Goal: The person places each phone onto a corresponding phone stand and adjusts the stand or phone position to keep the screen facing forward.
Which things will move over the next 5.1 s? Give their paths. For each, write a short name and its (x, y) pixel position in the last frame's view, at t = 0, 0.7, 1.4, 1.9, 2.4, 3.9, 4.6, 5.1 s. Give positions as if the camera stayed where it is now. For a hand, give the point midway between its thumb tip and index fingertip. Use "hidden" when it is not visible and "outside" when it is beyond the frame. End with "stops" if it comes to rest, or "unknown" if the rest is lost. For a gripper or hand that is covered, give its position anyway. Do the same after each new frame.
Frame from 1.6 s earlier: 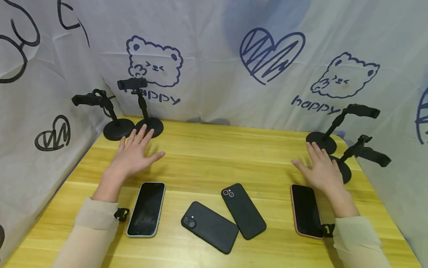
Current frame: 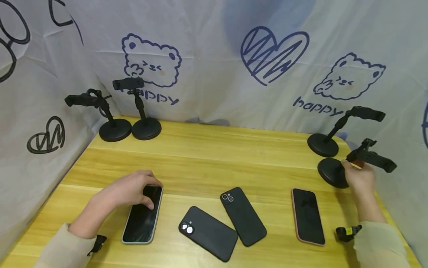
black phone stand with round base: (350, 158) (342, 159) (302, 147) (277, 139) (256, 132) (242, 128) stops
left hand: (161, 195) (160, 195) (160, 195) (160, 195) (160, 195) (225, 118) (237, 118) (237, 118)

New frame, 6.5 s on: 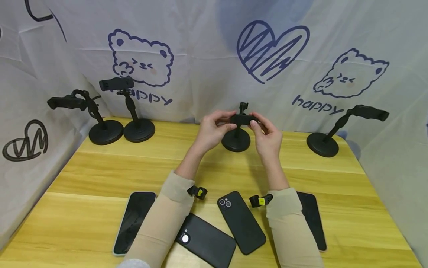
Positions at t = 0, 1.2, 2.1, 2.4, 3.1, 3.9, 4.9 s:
phone in pink case: (312, 218) (312, 218) (311, 222) (311, 222) (307, 220) (292, 201) (249, 141)
right hand: (249, 117) (276, 149) (289, 196) (288, 197) (285, 194) (276, 177) (250, 126)

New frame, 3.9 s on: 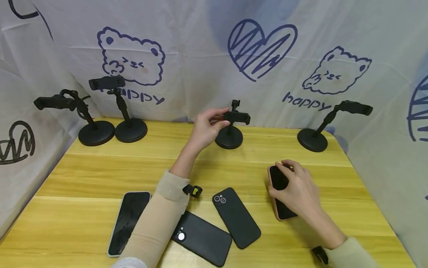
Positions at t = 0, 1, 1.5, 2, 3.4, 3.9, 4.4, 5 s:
black phone stand with round base: (231, 125) (230, 124) (226, 128) (226, 128) hidden hidden hidden (230, 142)
phone in pink case: (284, 193) (248, 137) (241, 132) (243, 132) (231, 124) (229, 128) (233, 123) (245, 113)
left hand: (227, 117) (226, 117) (223, 110) (227, 113) (222, 111) (220, 112) (223, 113) (227, 118)
right hand: (269, 172) (243, 123) (234, 119) (232, 120) (241, 115) (236, 124) (240, 122) (250, 115)

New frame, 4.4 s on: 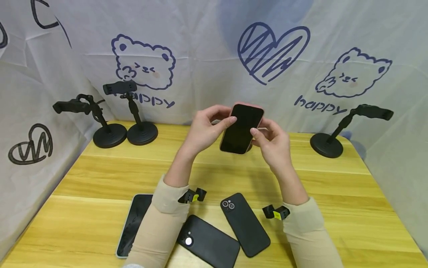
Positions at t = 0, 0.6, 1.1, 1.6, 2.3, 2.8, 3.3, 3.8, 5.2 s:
black phone stand with round base: hidden (239, 146) (239, 144) (239, 134) (239, 127) stops
phone in pink case: (241, 128) (254, 118) (257, 114) (259, 104) (267, 96) (263, 98) (262, 98) (261, 98) (258, 100)
right hand: (249, 126) (260, 118) (255, 119) (257, 109) (265, 102) (262, 102) (258, 106) stops

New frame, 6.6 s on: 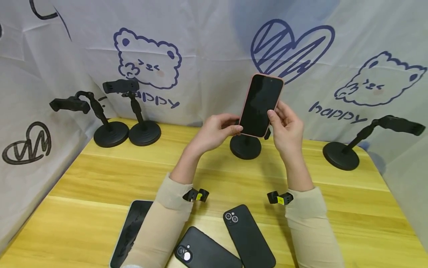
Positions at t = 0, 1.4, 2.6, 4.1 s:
black phone stand with round base: (246, 140) (247, 144) (245, 150) (245, 153)
phone in pink case: (261, 106) (260, 110) (256, 119) (256, 124)
right hand: (267, 106) (272, 105) (267, 113) (266, 116)

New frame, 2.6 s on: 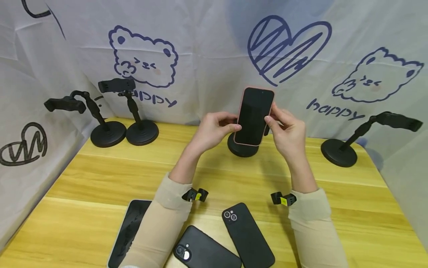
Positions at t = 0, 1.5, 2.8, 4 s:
black phone stand with round base: (360, 131) (360, 131) (360, 131) (349, 133)
right hand: (264, 111) (264, 114) (359, 131) (338, 131)

